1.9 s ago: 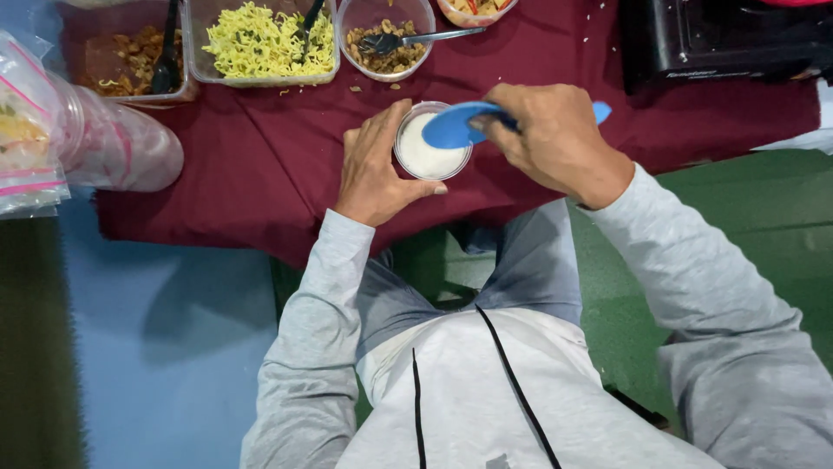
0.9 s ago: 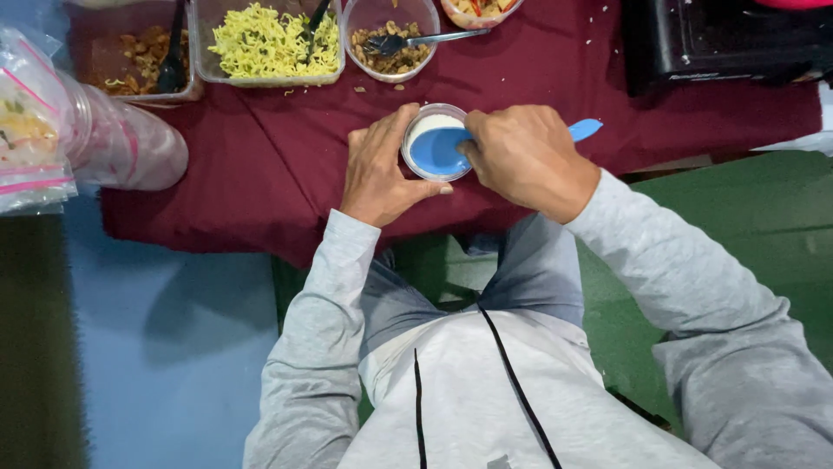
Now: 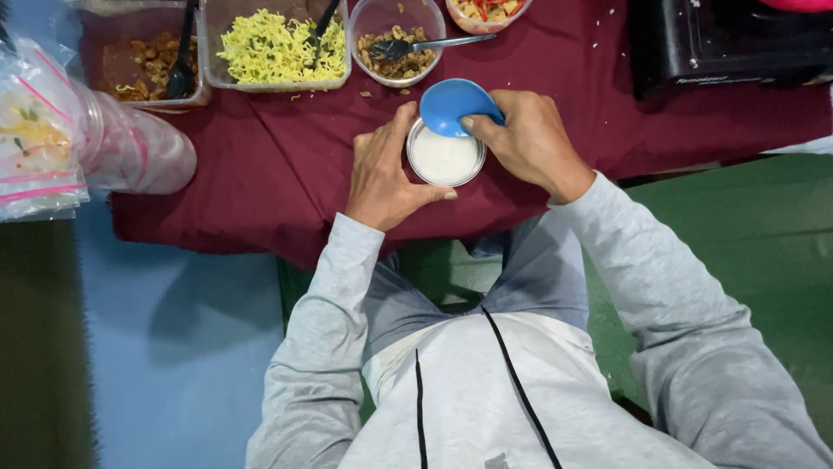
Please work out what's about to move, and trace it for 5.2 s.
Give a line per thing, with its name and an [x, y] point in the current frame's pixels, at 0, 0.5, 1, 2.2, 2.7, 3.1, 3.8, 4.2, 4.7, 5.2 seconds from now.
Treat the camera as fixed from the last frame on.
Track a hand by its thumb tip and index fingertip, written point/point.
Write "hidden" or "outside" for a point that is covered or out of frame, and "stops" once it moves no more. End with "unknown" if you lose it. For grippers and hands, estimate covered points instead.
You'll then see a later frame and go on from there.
blue plastic rice scoop: [461, 107] [472, 139] [450, 159] [458, 141] [445, 155] [456, 152] [466, 110] [469, 139] [450, 162] [458, 151]
right hand: [469, 118]/[499, 134] [495, 147]/[495, 142] [479, 141]/[486, 151] [476, 140]/[489, 133] [470, 139]/[482, 138] [474, 146]/[495, 139] [473, 126]/[501, 141] [493, 139]/[494, 132] [465, 141]/[478, 141] [468, 136]/[495, 133]

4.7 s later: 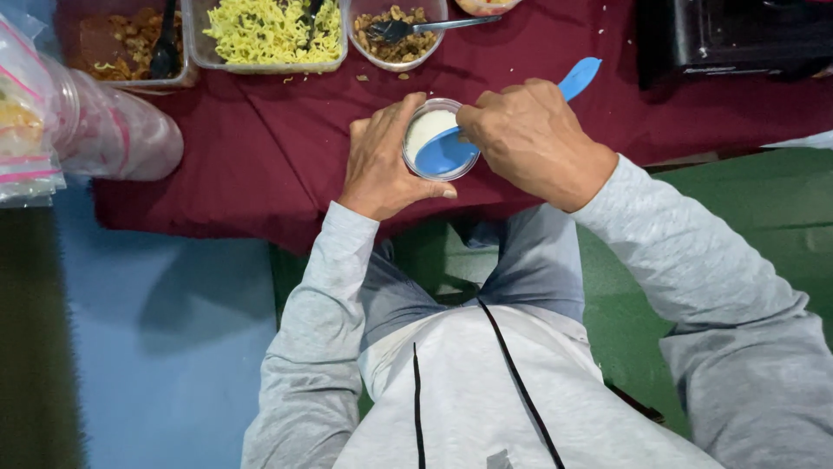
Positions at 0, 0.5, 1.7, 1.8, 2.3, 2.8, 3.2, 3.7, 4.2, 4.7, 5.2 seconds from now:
blue plastic rice scoop: [449, 151] [457, 140] [475, 118] [468, 128] [444, 149] [449, 150] [469, 112] [479, 131] [457, 151] [474, 109] [457, 129]
right hand: [465, 129]/[479, 130] [468, 124]/[497, 121] [495, 115]/[510, 125] [487, 122]/[492, 114] [455, 131]/[472, 125] [461, 135]/[485, 130] [490, 117]/[495, 113] [507, 136]/[499, 127] [480, 122]/[491, 130] [496, 98]/[524, 97] [470, 124]/[500, 120]

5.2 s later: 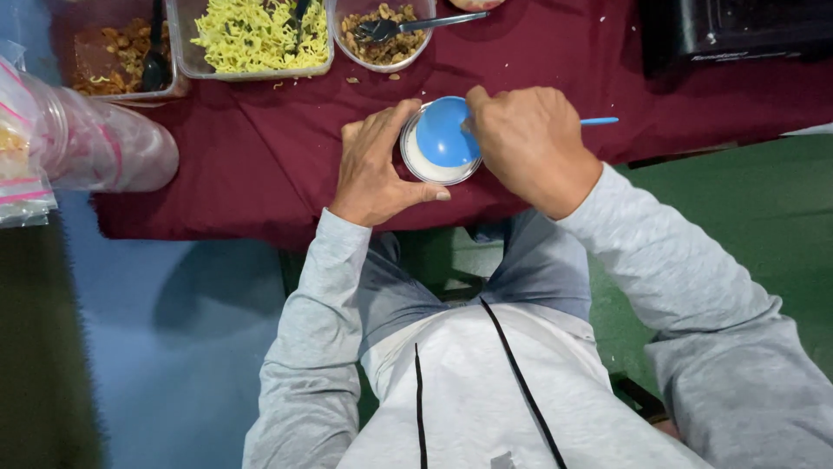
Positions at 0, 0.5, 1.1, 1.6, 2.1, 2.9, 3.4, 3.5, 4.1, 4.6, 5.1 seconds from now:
blue plastic rice scoop: [450, 130] [471, 121] [458, 132] [465, 123] [461, 129] [454, 118] [461, 111] [462, 117] [466, 112] [452, 108] [447, 136]
left hand: [452, 202]/[418, 106] [454, 198]/[420, 102] [453, 196]/[421, 105] [451, 197]/[418, 105] [450, 197]/[417, 106] [447, 202]/[414, 104] [451, 199]/[410, 98] [451, 197]/[412, 99] [452, 196]/[416, 107] [449, 204]/[405, 94] [451, 198]/[412, 98]
right hand: [464, 124]/[494, 119] [497, 118]/[506, 108] [495, 126]/[498, 117] [506, 118]/[499, 89] [501, 125]/[495, 94] [479, 113]/[492, 123] [486, 106]/[495, 97] [488, 114]/[509, 109] [495, 109]/[505, 104] [476, 107]/[474, 88] [488, 128]/[472, 109]

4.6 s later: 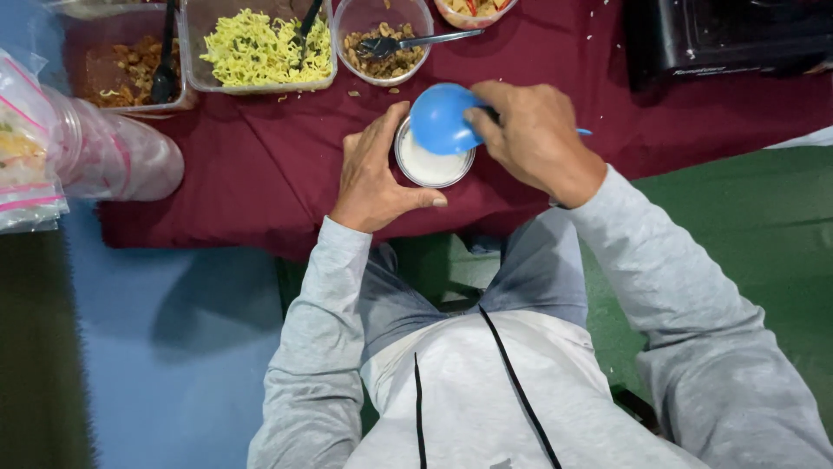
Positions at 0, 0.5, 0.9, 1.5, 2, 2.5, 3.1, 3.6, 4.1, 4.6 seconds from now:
blue plastic rice scoop: [450, 119] [445, 145] [442, 146] [452, 132] [463, 122] [451, 146] [446, 148] [457, 150] [450, 148] [466, 110]
clear plastic cup of white rice: [435, 150] [435, 147] [434, 148] [437, 151] [447, 153] stops
left hand: [448, 210]/[405, 105] [450, 204]/[412, 109] [450, 205]/[414, 110] [447, 207]/[409, 110] [448, 206]/[411, 112] [450, 206]/[419, 115] [448, 206]/[420, 119] stops
right hand: [473, 117]/[471, 99] [484, 136]/[469, 119] [475, 132]/[468, 121] [473, 129]/[494, 142] [491, 116]/[490, 100] [493, 139]/[473, 121] [484, 136]/[464, 115] [490, 138]/[491, 138] [482, 142]/[481, 134] [474, 116]/[492, 118]

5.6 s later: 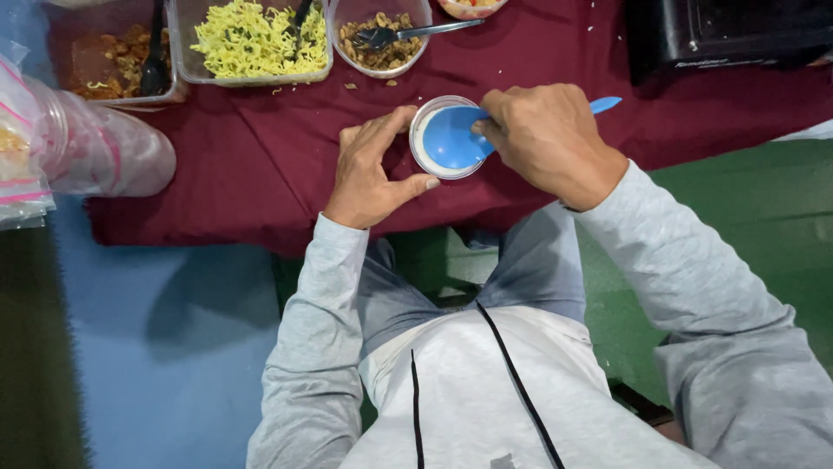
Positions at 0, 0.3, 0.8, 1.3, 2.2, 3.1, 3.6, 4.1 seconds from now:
blue plastic rice scoop: [461, 137] [455, 98] [461, 138] [443, 139] [447, 123] [463, 121] [452, 106] [461, 134]
left hand: [440, 184]/[413, 111] [445, 194]/[410, 106] [448, 209]/[402, 97] [449, 196]/[411, 105] [445, 187]/[411, 108] [440, 188]/[397, 98] [444, 189]/[406, 101] [447, 208]/[405, 99]
right hand: [482, 124]/[503, 124] [471, 98]/[501, 113] [485, 143]/[483, 137] [463, 128]/[488, 125] [466, 120]/[496, 112] [484, 113]/[513, 114] [471, 103]/[499, 109] [480, 139]/[481, 132]

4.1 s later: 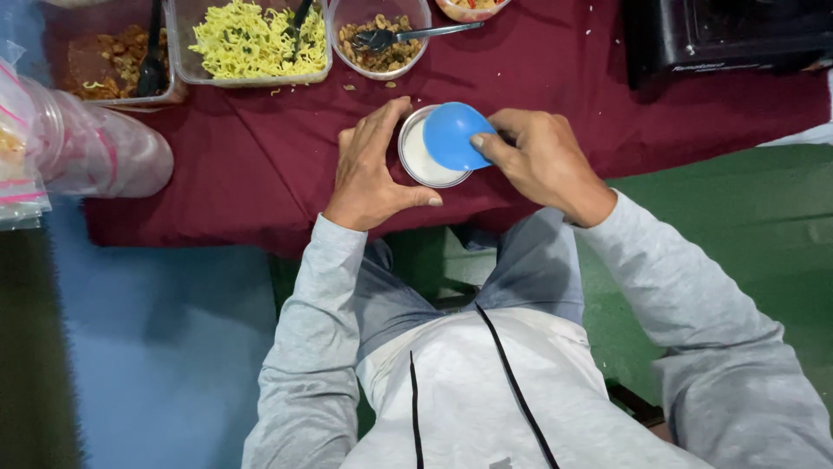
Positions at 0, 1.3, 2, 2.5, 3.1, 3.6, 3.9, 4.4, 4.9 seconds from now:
blue plastic rice scoop: [461, 135] [456, 137] [443, 132] [438, 105] [457, 115] [442, 138] [447, 127] [443, 116] [448, 131]
left hand: [446, 210]/[405, 101] [442, 200]/[402, 98] [446, 196]/[406, 105] [445, 192]/[398, 101] [446, 199]/[403, 102] [447, 193]/[409, 106] [444, 188]/[399, 105] [423, 177]/[384, 91] [441, 187]/[404, 104]
right hand: [480, 141]/[481, 134] [475, 136]/[475, 134] [459, 114]/[485, 109] [457, 99]/[488, 104] [478, 108]/[494, 113] [460, 124]/[492, 122] [464, 121]/[480, 105] [464, 119]/[489, 137] [468, 114]/[485, 109]

